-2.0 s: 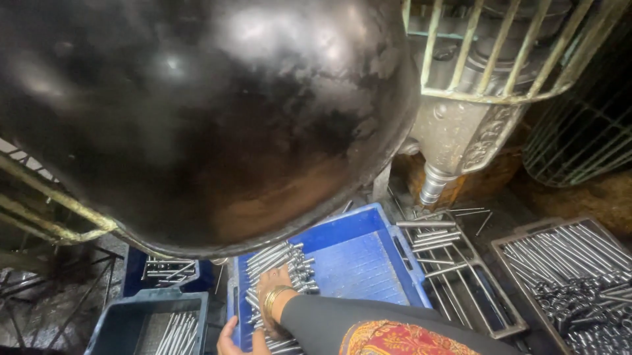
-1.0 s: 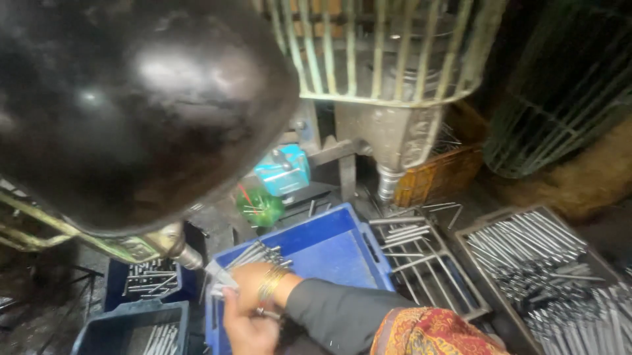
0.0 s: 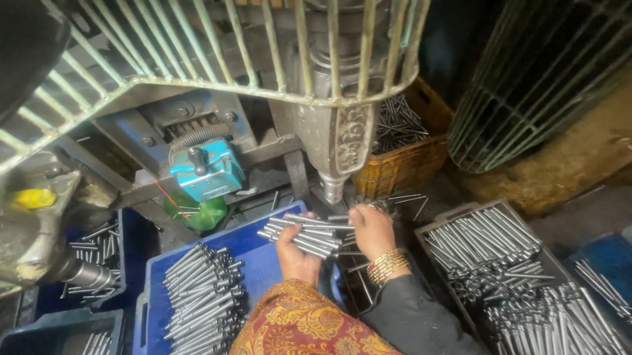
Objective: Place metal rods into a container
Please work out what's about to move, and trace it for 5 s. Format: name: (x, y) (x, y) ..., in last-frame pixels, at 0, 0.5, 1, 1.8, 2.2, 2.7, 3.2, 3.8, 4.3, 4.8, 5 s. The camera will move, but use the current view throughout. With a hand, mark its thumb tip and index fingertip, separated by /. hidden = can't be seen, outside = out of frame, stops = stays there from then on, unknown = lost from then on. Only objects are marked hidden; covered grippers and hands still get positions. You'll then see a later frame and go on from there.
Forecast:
bunch of steel rods: hidden hidden (331, 216) (367, 211) (367, 238) (367, 233) stops
left hand: (307, 225)/(292, 215) (309, 224)/(296, 219) (296, 219)/(285, 218) (304, 224)/(293, 221) (303, 214)/(291, 213) (301, 210)/(294, 218) (302, 211)/(295, 219) (317, 219)/(304, 211) (302, 215)/(292, 222) stops
right hand: (346, 212)/(348, 215) (331, 237)/(325, 229) (352, 212)/(348, 206) (383, 192)/(378, 195) (354, 210)/(352, 212) (355, 204)/(355, 209) (356, 201)/(355, 207) (346, 220)/(347, 218) (357, 203)/(358, 211) stops

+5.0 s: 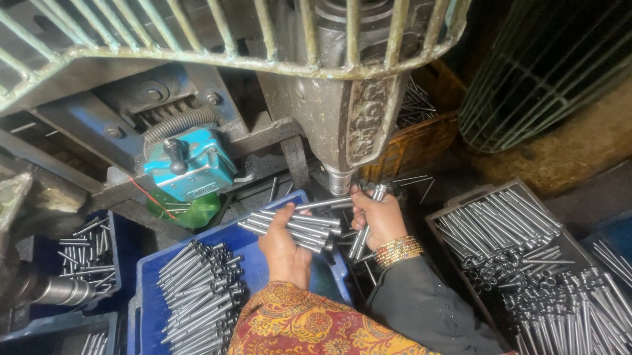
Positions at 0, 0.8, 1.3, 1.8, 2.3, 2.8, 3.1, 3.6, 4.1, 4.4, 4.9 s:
bunch of steel rods: (368, 222) (368, 223) (372, 223) (371, 221) (370, 220) (372, 221) (387, 215) (371, 219) (370, 219) (368, 218) (387, 210)
left hand: (296, 206)/(280, 214) (297, 210)/(286, 211) (301, 198)/(288, 203) (298, 201)/(287, 210) (299, 201)/(288, 211) (301, 201)/(289, 209) (307, 204)/(298, 201) (303, 202)/(295, 200) (302, 203)/(292, 202) (302, 203)/(292, 202) (298, 207)/(285, 201)
right hand: (350, 186)/(355, 199) (356, 194)/(361, 201) (344, 204)/(348, 201) (349, 195)/(356, 200) (349, 191)/(358, 200) (352, 196)/(359, 200) (370, 195)/(381, 192) (349, 193)/(355, 196) (347, 195)/(355, 195) (348, 196)/(356, 193) (367, 189)/(376, 190)

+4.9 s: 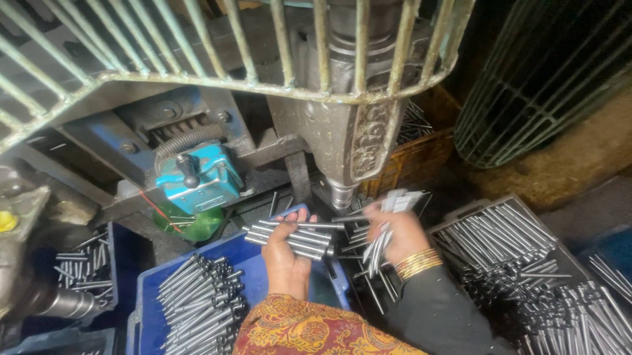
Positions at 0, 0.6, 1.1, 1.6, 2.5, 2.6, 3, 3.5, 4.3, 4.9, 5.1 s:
bunch of steel rods: (290, 238) (296, 239) (296, 242) (296, 246) (300, 241) (300, 241) (304, 237) (302, 240) (305, 234) (306, 240) (303, 242)
bunch of steel rods: (386, 227) (372, 232) (369, 232) (383, 220) (370, 231) (370, 233) (364, 243) (373, 230) (377, 236) (371, 228) (369, 228)
left hand: (298, 224)/(285, 217) (304, 218)/(294, 216) (301, 217)/(293, 220) (302, 222)/(293, 226) (306, 220)/(294, 215) (306, 223)/(294, 216) (309, 223)/(301, 209) (308, 217)/(305, 215) (312, 221)/(304, 205) (311, 217)/(304, 213) (309, 218)/(300, 218)
right hand: (367, 206)/(375, 207) (349, 211)/(355, 213) (347, 208)/(353, 212) (381, 196)/(379, 204) (351, 213)/(356, 211) (357, 210)/(362, 212) (341, 235)/(345, 233) (353, 213)/(358, 213) (358, 224)/(363, 211) (349, 216)/(357, 213) (348, 218)/(356, 215)

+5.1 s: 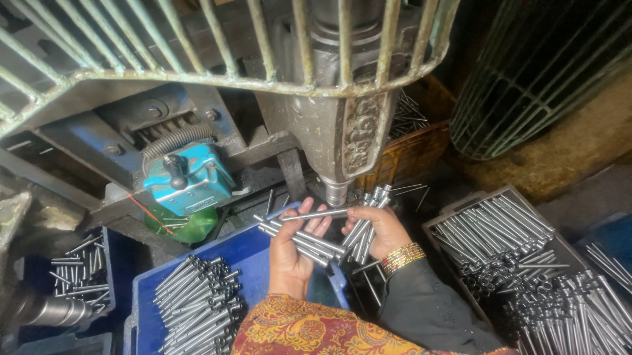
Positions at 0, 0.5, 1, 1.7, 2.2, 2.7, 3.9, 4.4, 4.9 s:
bunch of steel rods: (366, 224) (366, 225) (365, 224) (364, 225) (367, 224) (366, 224) (360, 236) (364, 223) (362, 224)
left hand: (305, 216)/(296, 216) (306, 217)/(293, 216) (305, 215)/(293, 213) (303, 213)/(291, 209) (306, 212)/(298, 214) (305, 213)/(296, 216) (309, 216)/(303, 202) (298, 219)/(287, 213) (297, 215)/(285, 215)
right hand: (345, 215)/(353, 212) (345, 212)/(353, 211) (345, 211)/(353, 212) (347, 213)/(351, 211) (349, 209)/(356, 207) (348, 209)/(355, 207) (340, 223)/(339, 223) (349, 212)/(354, 209) (348, 212)/(353, 208)

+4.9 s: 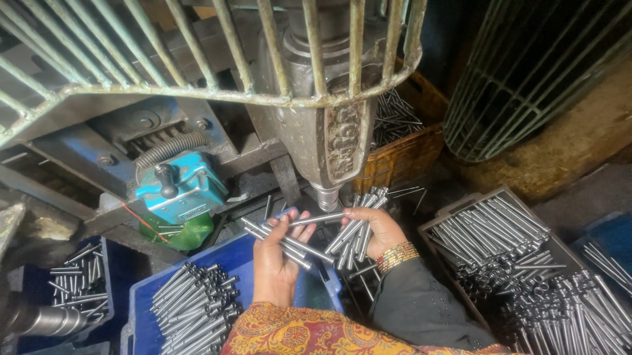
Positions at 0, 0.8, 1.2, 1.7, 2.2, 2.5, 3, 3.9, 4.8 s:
bunch of steel rods: (357, 228) (351, 232) (351, 240) (355, 228) stops
left hand: (291, 220)/(279, 220) (312, 237)/(312, 237) (284, 218)/(274, 210) (291, 215)/(282, 216) (296, 214)/(287, 216) (295, 215)/(286, 217) (300, 218)/(296, 219) (295, 215)/(288, 211) (294, 212)/(292, 219)
right hand: (342, 216)/(348, 212) (344, 213)/(346, 214) (335, 230)/(333, 219) (340, 209)/(346, 210) (341, 206)/(349, 208) (341, 207)/(347, 209) (342, 207)/(347, 210) (341, 214)/(345, 215) (342, 213)/(346, 212)

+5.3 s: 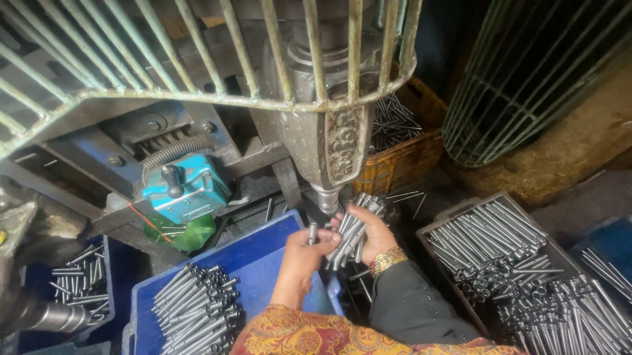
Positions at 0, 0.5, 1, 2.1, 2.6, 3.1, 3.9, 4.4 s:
bunch of steel rods: (312, 237) (310, 219) (310, 219) hidden hidden hidden hidden hidden
bunch of steel rods: (354, 231) (349, 232) (351, 231) (380, 252) (397, 354) (438, 283) (469, 227) (479, 235)
left hand: (333, 233)/(329, 229) (309, 216)/(301, 215) (309, 214)/(301, 214) (346, 269)/(342, 229) (361, 307)/(360, 315) (444, 334)/(425, 304) (418, 326)/(406, 313) (424, 347)/(406, 325)
right hand: (341, 208)/(346, 210) (337, 216)/(339, 215) (340, 214)/(342, 213) (363, 245)/(365, 227) outside/(391, 311) unknown

